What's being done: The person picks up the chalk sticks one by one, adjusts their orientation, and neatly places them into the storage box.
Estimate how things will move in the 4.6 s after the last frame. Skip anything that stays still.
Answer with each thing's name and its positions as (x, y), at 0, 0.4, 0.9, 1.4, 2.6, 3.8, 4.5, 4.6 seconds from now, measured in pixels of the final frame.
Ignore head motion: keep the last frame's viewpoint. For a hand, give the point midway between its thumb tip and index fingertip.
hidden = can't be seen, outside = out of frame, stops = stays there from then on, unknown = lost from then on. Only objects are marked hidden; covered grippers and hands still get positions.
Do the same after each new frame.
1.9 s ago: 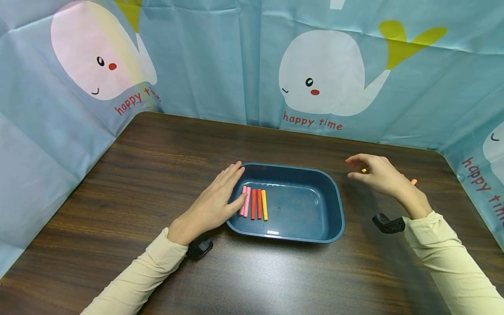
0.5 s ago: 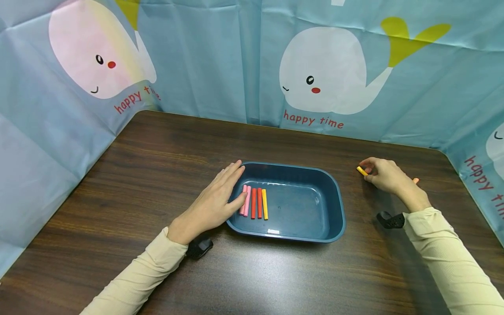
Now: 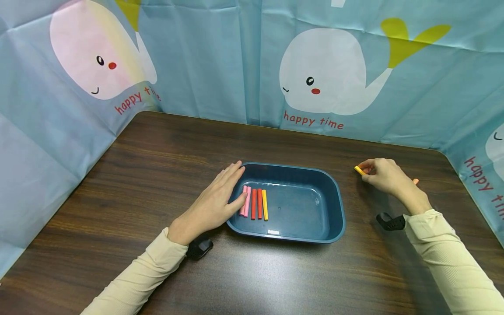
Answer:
yellow chalk stick: (365, 175) (365, 173) (363, 174) (356, 174) (322, 176) (284, 181) (275, 192) (275, 193)
right hand: (358, 172) (359, 170) (355, 169) (349, 170) (313, 170) (278, 178) (268, 189) (267, 191)

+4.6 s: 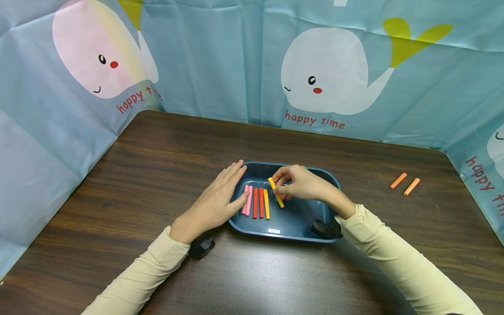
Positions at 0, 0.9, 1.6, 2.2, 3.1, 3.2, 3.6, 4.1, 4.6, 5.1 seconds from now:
yellow chalk stick: (276, 192) (274, 201) stops
right hand: (269, 190) (268, 196) (270, 195) (281, 185) (304, 177) (307, 176) (318, 176) (336, 177) (352, 178) (372, 172)

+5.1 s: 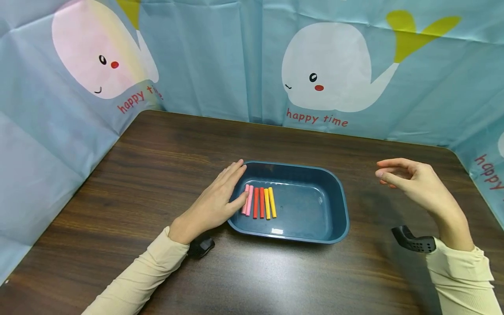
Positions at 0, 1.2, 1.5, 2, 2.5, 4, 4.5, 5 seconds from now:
light orange chalk stick: (418, 186) (418, 186) (418, 186) (419, 187) (421, 191) (428, 192) (419, 184) (409, 176)
right hand: (375, 171) (412, 173) (414, 178) (410, 183) (417, 185) (425, 189) (412, 179) (400, 172)

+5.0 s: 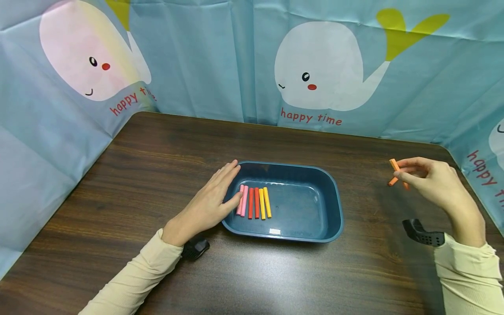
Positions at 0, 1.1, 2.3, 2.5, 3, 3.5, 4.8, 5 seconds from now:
light orange chalk stick: (400, 174) (347, 178) (307, 185) (301, 187) (290, 194) (281, 200) (274, 204) (273, 204)
right hand: (393, 170) (341, 173) (299, 181) (294, 183) (281, 191) (273, 194) stops

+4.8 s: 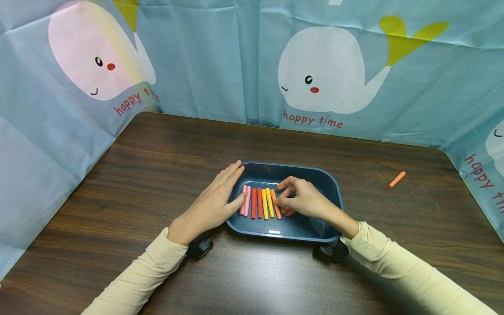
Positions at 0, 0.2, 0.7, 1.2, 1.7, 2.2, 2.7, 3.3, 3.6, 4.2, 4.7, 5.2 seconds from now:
right hand: (273, 197) (274, 196) (283, 190) (305, 180) (328, 171) (347, 169) (365, 169) (379, 169) (385, 172) (392, 178) (389, 179) (385, 179)

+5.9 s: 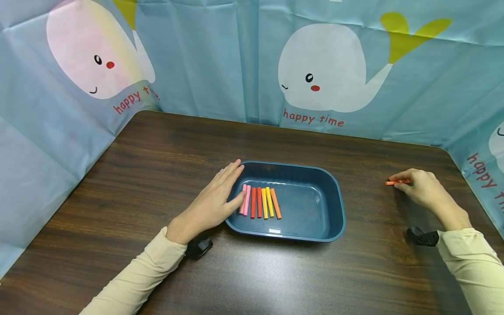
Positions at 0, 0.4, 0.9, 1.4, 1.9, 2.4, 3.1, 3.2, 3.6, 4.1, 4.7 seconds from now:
orange chalk stick: (398, 182) (393, 182) (390, 179) (381, 179) (368, 177) (355, 178) (326, 186) (322, 187) (309, 191) (298, 195) (288, 199)
right hand: (392, 183) (387, 182) (383, 178) (374, 175) (362, 171) (349, 171) (318, 178) (314, 179) (299, 184) (288, 189) (279, 192)

